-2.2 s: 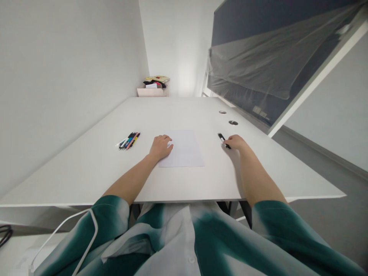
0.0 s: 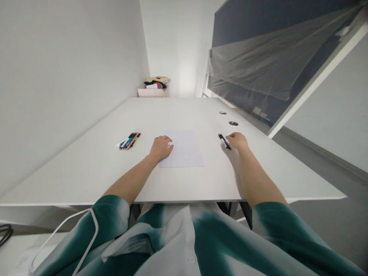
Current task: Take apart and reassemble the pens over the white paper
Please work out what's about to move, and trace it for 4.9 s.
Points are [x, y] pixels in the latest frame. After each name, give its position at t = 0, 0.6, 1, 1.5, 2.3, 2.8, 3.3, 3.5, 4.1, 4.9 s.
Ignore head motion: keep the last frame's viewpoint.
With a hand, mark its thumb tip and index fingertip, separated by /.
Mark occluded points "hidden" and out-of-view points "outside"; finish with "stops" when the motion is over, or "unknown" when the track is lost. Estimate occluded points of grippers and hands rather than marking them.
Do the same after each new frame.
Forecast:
pink pen barrel: [133, 141] [133, 141] [133, 141] [133, 141] [133, 141] [135, 139] [136, 138] [135, 137] [175, 140] [182, 141]
left hand: [172, 145]/[172, 143] [171, 146]/[169, 142] [171, 146]/[169, 142] [171, 146]/[169, 142] [165, 143]/[163, 139] [137, 137]/[136, 137] [136, 139]/[135, 140] [136, 139]/[135, 139] [178, 140]/[173, 141] [173, 141]/[170, 140]
right hand: [227, 139]/[227, 140] [192, 147]/[193, 144] [192, 147]/[193, 144] [193, 147]/[193, 143] [193, 145]/[194, 142] [194, 144]/[194, 142] [194, 145]/[195, 142] [194, 145]/[195, 142] [185, 145]/[183, 142] [190, 140]/[192, 142]

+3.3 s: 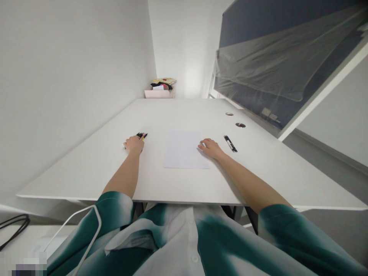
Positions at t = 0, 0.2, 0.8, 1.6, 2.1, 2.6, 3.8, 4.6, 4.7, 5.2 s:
pink pen barrel: [141, 138] [141, 137] [179, 141] [186, 141] stops
left hand: [142, 139]/[140, 140] [142, 139]/[141, 139] [182, 140]/[178, 142] [177, 142]/[174, 141] stops
right hand: [199, 146]/[199, 143] [199, 146]/[199, 143] [189, 146]/[187, 143] [195, 141]/[196, 143] stops

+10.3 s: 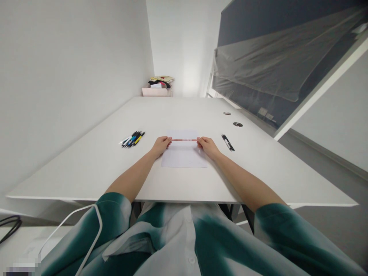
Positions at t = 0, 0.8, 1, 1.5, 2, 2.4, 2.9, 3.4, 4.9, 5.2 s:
left hand: [173, 138]/[170, 144] [173, 140]/[173, 142] [174, 139]/[174, 143] [176, 136]/[172, 144] [175, 136]/[172, 143] [175, 135]/[173, 143] [175, 140]/[176, 141] [177, 142]/[179, 144] stops
right hand: [197, 137]/[198, 145] [195, 140]/[195, 142] [193, 140]/[193, 147] [191, 139]/[195, 151] [191, 139]/[193, 151] [191, 139]/[193, 148] [193, 139]/[194, 148] [188, 146]/[187, 145] stops

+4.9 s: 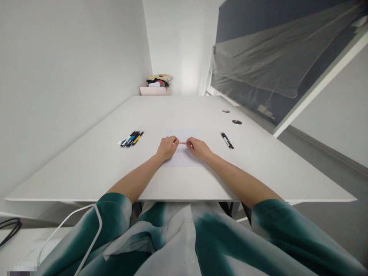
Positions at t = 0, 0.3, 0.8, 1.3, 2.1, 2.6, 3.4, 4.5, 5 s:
pink pen barrel: [185, 143] [185, 143] [185, 143] [185, 143] [186, 143] [187, 144] [197, 138] [190, 144] [190, 144]
left hand: [177, 141]/[177, 144] [178, 143]/[179, 143] [177, 141]/[177, 147] [179, 144]/[180, 144] [177, 141]/[173, 145] [179, 146]/[180, 145] [169, 141]/[170, 141] [173, 144]/[173, 145] [175, 144]/[176, 145]
right hand: [189, 146]/[186, 145] [189, 146]/[186, 145] [188, 146]/[186, 145] [189, 146]/[186, 144] [189, 146]/[187, 145] [189, 146]/[187, 145] [201, 142]/[196, 140] [192, 147]/[187, 143] [188, 146]/[186, 146]

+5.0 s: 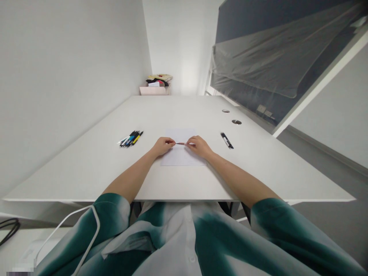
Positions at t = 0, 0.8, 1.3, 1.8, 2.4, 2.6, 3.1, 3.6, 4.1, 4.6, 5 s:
left hand: [175, 144]/[175, 145] [181, 146]/[180, 147] [184, 145]/[182, 150] [174, 142]/[176, 143] [174, 145]/[176, 146] [175, 146]/[177, 145] [161, 140]/[162, 137] stops
right hand: [188, 146]/[185, 146] [187, 147]/[185, 146] [183, 147]/[182, 147] [187, 147]/[186, 148] [186, 148]/[184, 148] [186, 149]/[184, 149] [205, 138]/[203, 136] [205, 141]/[202, 140] stops

